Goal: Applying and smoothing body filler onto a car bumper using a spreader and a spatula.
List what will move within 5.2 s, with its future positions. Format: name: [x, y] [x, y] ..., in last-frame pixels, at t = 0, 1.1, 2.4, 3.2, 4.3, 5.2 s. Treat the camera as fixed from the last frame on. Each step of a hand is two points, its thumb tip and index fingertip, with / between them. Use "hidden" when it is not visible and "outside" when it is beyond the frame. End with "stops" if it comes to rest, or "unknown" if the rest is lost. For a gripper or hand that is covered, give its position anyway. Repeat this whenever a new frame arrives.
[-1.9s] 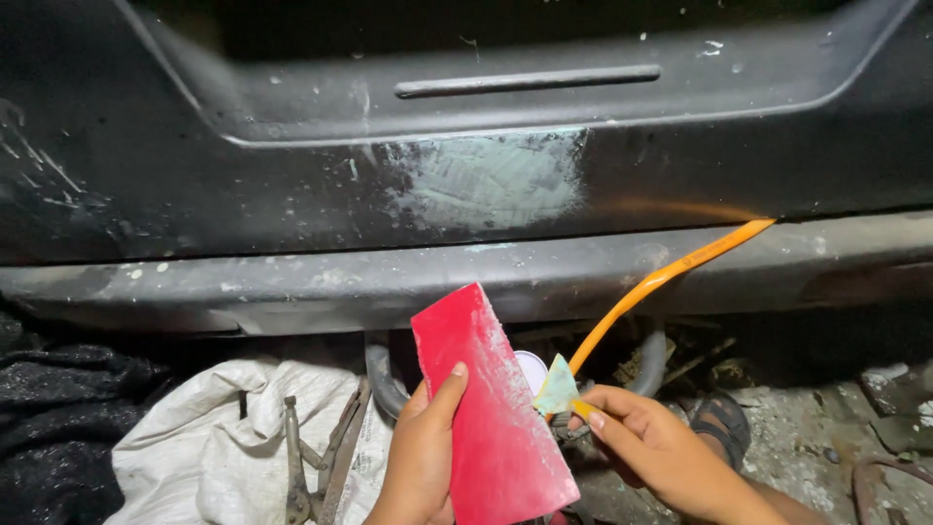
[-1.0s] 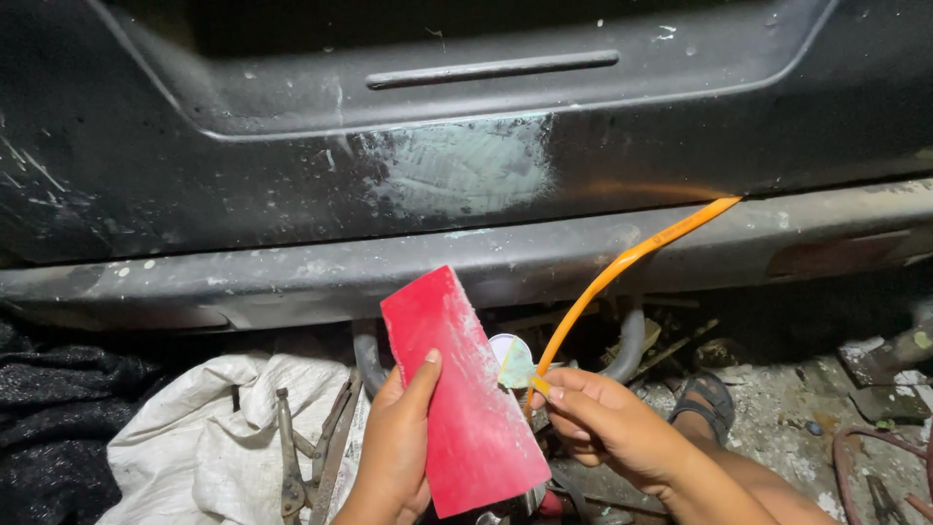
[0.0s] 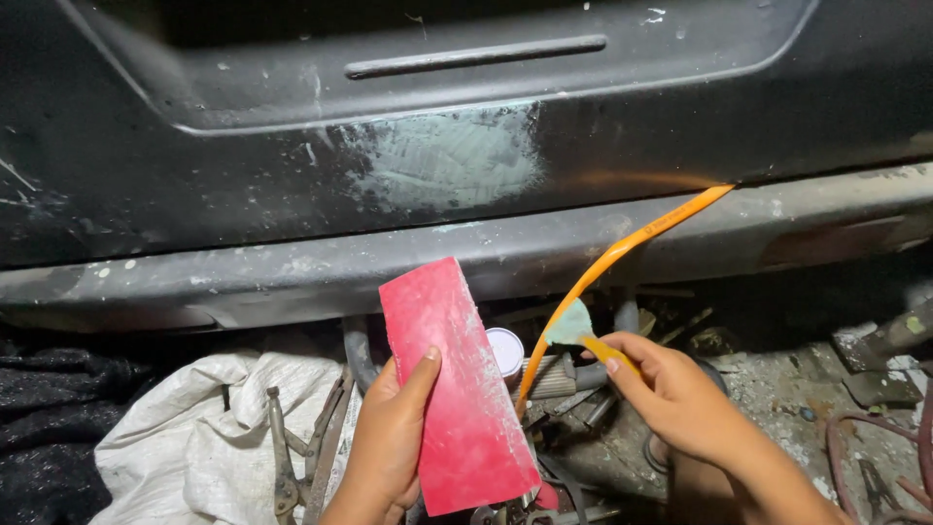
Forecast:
red rectangular spreader: [458, 388] [458, 388] [416, 383] [442, 399] [480, 409] [485, 414]
yellow plastic spatula: [590, 341] [580, 318] [530, 346] [527, 374] [563, 389] [622, 303]
left hand: [434, 352]/[445, 350] [435, 351]/[450, 349] [384, 351]/[399, 345] [420, 369]/[435, 363] [469, 377]/[487, 371] [494, 384]/[512, 415]
right hand: [607, 363]/[585, 354] [600, 347]/[591, 333] [534, 359]/[545, 379] [550, 394]/[542, 408] [588, 402]/[577, 424] [635, 333]/[611, 352]

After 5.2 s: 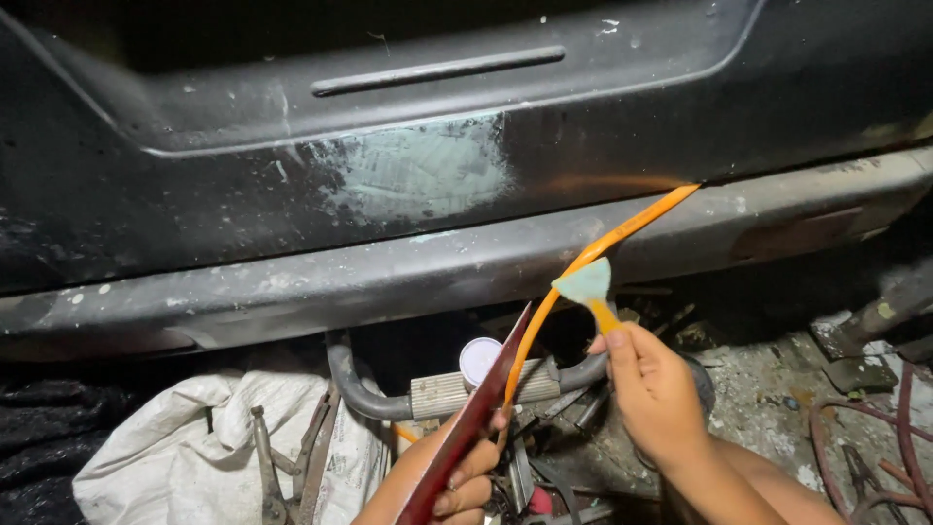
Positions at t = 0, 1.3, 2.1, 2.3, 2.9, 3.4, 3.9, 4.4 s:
red rectangular spreader: [469, 426] [375, 378] [419, 408] [411, 399] [419, 417] [425, 426] [415, 428] [409, 433]
yellow plastic spatula: [599, 308] [491, 389] [531, 386] [536, 368] [564, 315] [520, 355] [502, 364] [499, 383]
left hand: [478, 395]/[496, 426] [360, 377]/[361, 380] [400, 375]/[404, 386] [394, 372]/[420, 361] [401, 376]/[423, 376] [407, 387]/[429, 381] [391, 389]/[415, 382] [383, 389]/[408, 384]
right hand: [614, 338]/[592, 357] [506, 399]/[478, 384] [562, 394]/[531, 394] [562, 369]/[544, 381] [601, 343]/[569, 338] [555, 367]/[534, 361] [530, 378]/[504, 377] [529, 395]/[504, 401]

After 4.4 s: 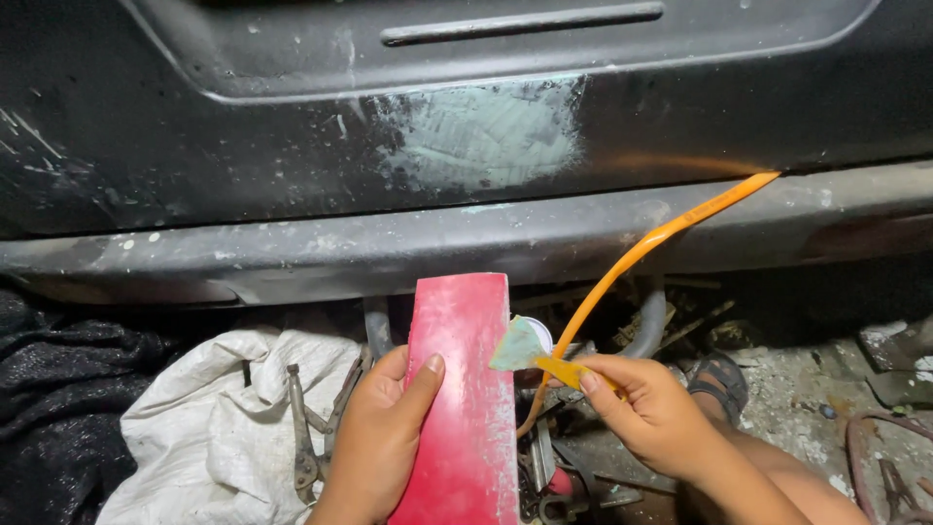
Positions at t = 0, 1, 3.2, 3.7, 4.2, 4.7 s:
red rectangular spreader: [459, 405] [500, 428] [563, 409] [491, 390] [479, 369] [475, 372]
yellow plastic spatula: [550, 363] [539, 374] hidden [545, 390] [552, 334] [579, 312]
left hand: [436, 359]/[459, 356] [504, 378]/[535, 387] [513, 411]/[558, 394] [477, 359]/[513, 363] [460, 360]/[462, 357] [455, 336]/[470, 335]
right hand: [583, 378]/[553, 382] [578, 418]/[560, 368] [684, 462]/[687, 483] [610, 405]/[583, 380] [591, 344]/[600, 400] [613, 319]/[629, 367]

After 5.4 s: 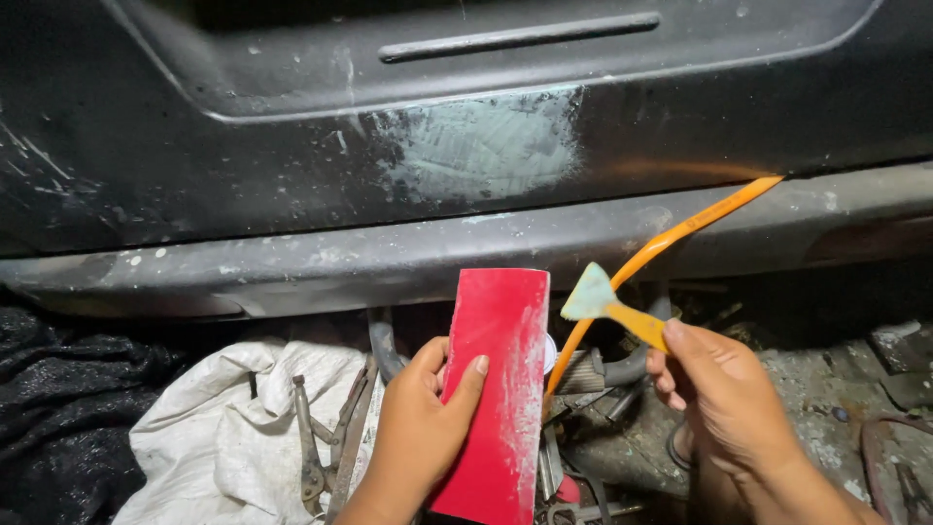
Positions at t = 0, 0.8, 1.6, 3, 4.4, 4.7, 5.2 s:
red rectangular spreader: [494, 395] [498, 417] [492, 417] [489, 421] [480, 373] [465, 356] [443, 324]
yellow plastic spatula: [620, 314] [640, 344] [576, 350] [557, 371] [546, 406] [610, 367] [607, 353]
left hand: [483, 360]/[485, 365] [496, 392]/[499, 377] [493, 386]/[496, 380] [487, 376]/[495, 375] [464, 340]/[473, 339] [432, 324]/[445, 323] [458, 343]/[455, 327]
right hand: [668, 326]/[652, 367] [658, 310]/[638, 320] [589, 327]/[573, 337] [559, 346]/[545, 354] [550, 380]/[542, 396] [624, 331]/[594, 314] [626, 344]/[609, 335]

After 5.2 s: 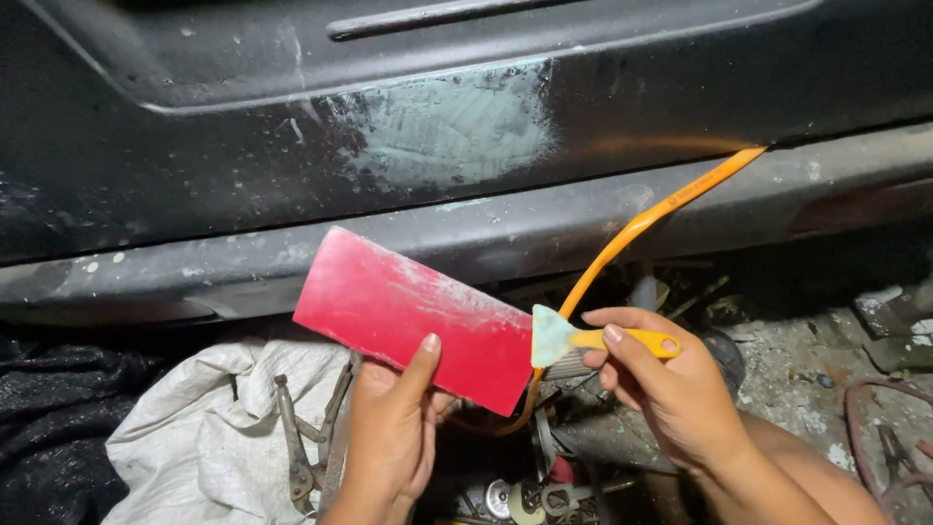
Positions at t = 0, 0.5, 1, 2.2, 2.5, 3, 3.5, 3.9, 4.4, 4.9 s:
red rectangular spreader: [417, 319] [430, 336] [434, 344] [435, 349] [435, 347] [433, 347] [434, 347] [434, 348] [436, 349] [443, 351]
yellow plastic spatula: [588, 340] [590, 329] [584, 331] [575, 333] [571, 332] [565, 333] [561, 334] stops
left hand: [433, 338]/[431, 321] [468, 360]/[489, 366] [477, 369]/[482, 425] [476, 374]/[449, 452] [477, 373]/[453, 450] [475, 374]/[447, 453] [472, 377]/[435, 454] [473, 377]/[436, 457] stops
right hand: [607, 331]/[590, 321] [614, 326]/[585, 318] [606, 326]/[580, 318] [595, 327]/[571, 321] [593, 328]/[569, 319] [585, 328]/[562, 321] [582, 331]/[559, 322] stops

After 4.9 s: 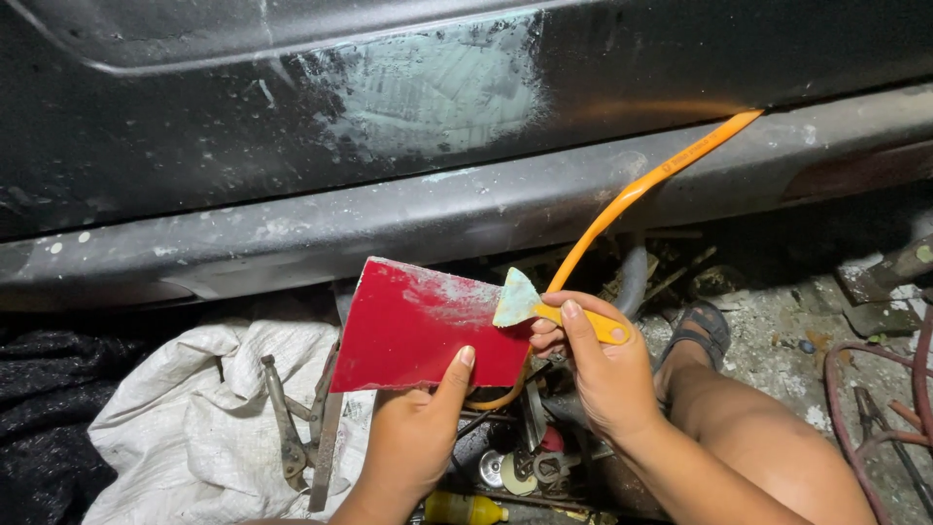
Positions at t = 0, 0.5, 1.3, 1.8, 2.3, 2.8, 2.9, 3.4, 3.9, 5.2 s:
red rectangular spreader: [433, 328] [439, 330] [452, 333] [454, 332] [457, 333] [464, 336] [463, 336] [467, 338] [471, 342] [476, 343]
left hand: [471, 357]/[428, 436] [475, 356]/[433, 436] [484, 356]/[471, 433] [488, 362]/[467, 442] [491, 362]/[478, 435] [495, 361]/[497, 409] [492, 362]/[497, 382] [493, 362]/[497, 358] [495, 363]/[496, 353] [496, 363]/[499, 347]

